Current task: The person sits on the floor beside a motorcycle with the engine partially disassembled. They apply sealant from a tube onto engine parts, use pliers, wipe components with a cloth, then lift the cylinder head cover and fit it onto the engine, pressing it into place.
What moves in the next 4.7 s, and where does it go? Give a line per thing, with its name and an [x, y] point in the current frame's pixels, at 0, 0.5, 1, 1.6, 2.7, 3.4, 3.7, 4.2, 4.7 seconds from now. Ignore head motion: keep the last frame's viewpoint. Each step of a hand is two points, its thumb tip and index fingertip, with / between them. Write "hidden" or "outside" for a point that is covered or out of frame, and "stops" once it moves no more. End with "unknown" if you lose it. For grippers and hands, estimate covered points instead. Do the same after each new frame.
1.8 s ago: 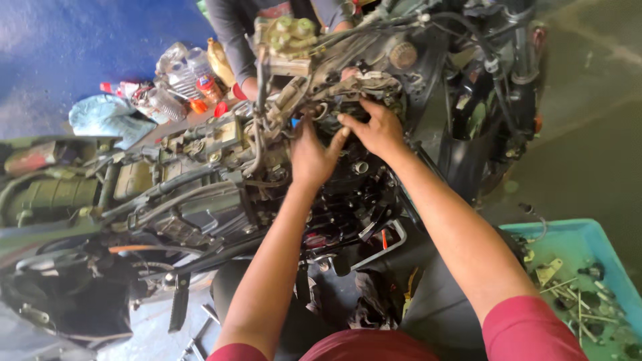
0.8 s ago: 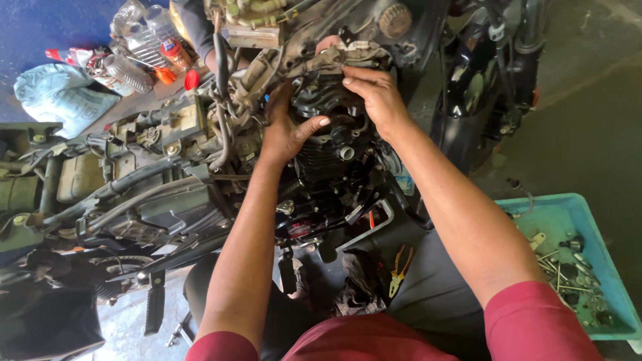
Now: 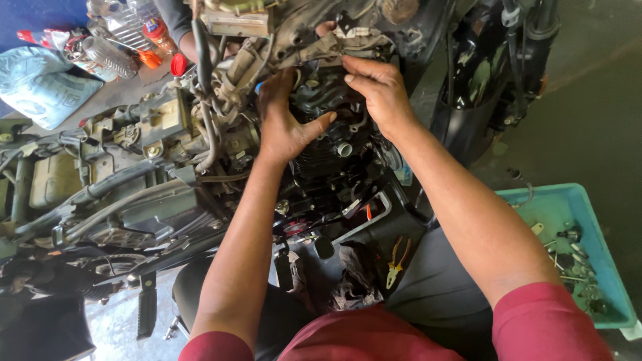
left hand: [330, 119]/[291, 70] [331, 122]/[285, 70] [337, 123]/[280, 73] [329, 124]/[274, 75] [338, 115]/[268, 79] [339, 116]/[302, 75] [331, 119]/[297, 71] [321, 119]/[300, 68] [322, 118]/[307, 69]
right hand: [348, 76]/[344, 56] [342, 81]/[340, 58] [340, 74]/[332, 57] [335, 79]/[327, 60] [325, 75]/[319, 59] [341, 81]/[334, 59] [346, 85]/[336, 67] [352, 99]/[346, 61] [363, 90]/[353, 64]

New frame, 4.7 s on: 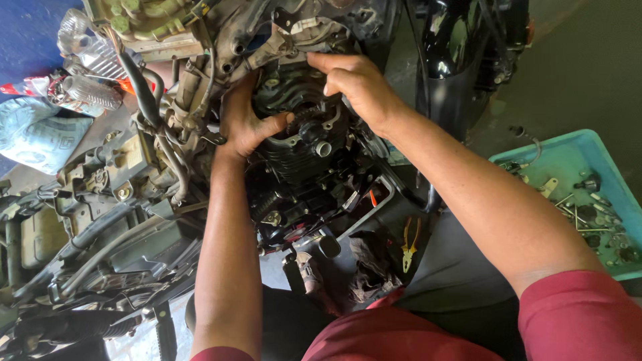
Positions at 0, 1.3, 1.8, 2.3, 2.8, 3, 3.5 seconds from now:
black cylinder head cover: [289, 90] [293, 87] [292, 87] [289, 87] [291, 86] [290, 82] [279, 75]
left hand: [292, 120]/[268, 70] [292, 113]/[271, 66] [287, 111]/[272, 63] [288, 107]/[273, 72] [286, 104]/[271, 69] [284, 100]/[269, 65] [281, 89]/[243, 69]
right hand: [328, 82]/[314, 54] [336, 74]/[317, 61] [338, 73]/[316, 52] [336, 86]/[313, 61] [325, 101]/[319, 65] [311, 111]/[324, 77] [305, 91]/[304, 53]

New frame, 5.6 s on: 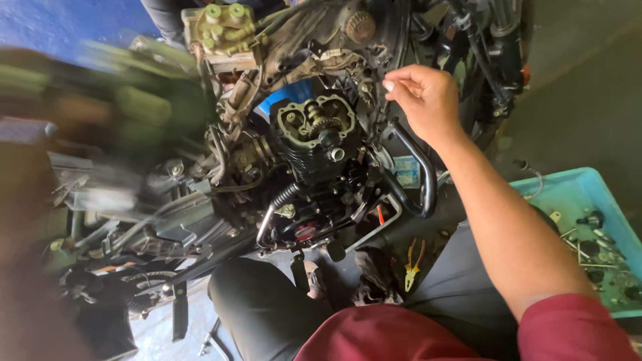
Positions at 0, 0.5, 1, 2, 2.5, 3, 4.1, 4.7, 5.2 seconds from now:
black cylinder head cover: hidden [317, 127] [305, 133] [323, 122] [333, 122] [325, 114] [319, 108] stops
right hand: [387, 88]/[385, 80] [352, 99]/[376, 65] [350, 71]/[404, 4] [347, 55]/[397, 2] [353, 60]/[394, 10] [330, 106]/[337, 81] [335, 80]/[336, 76] [339, 78]/[338, 70] [338, 82]/[339, 65]

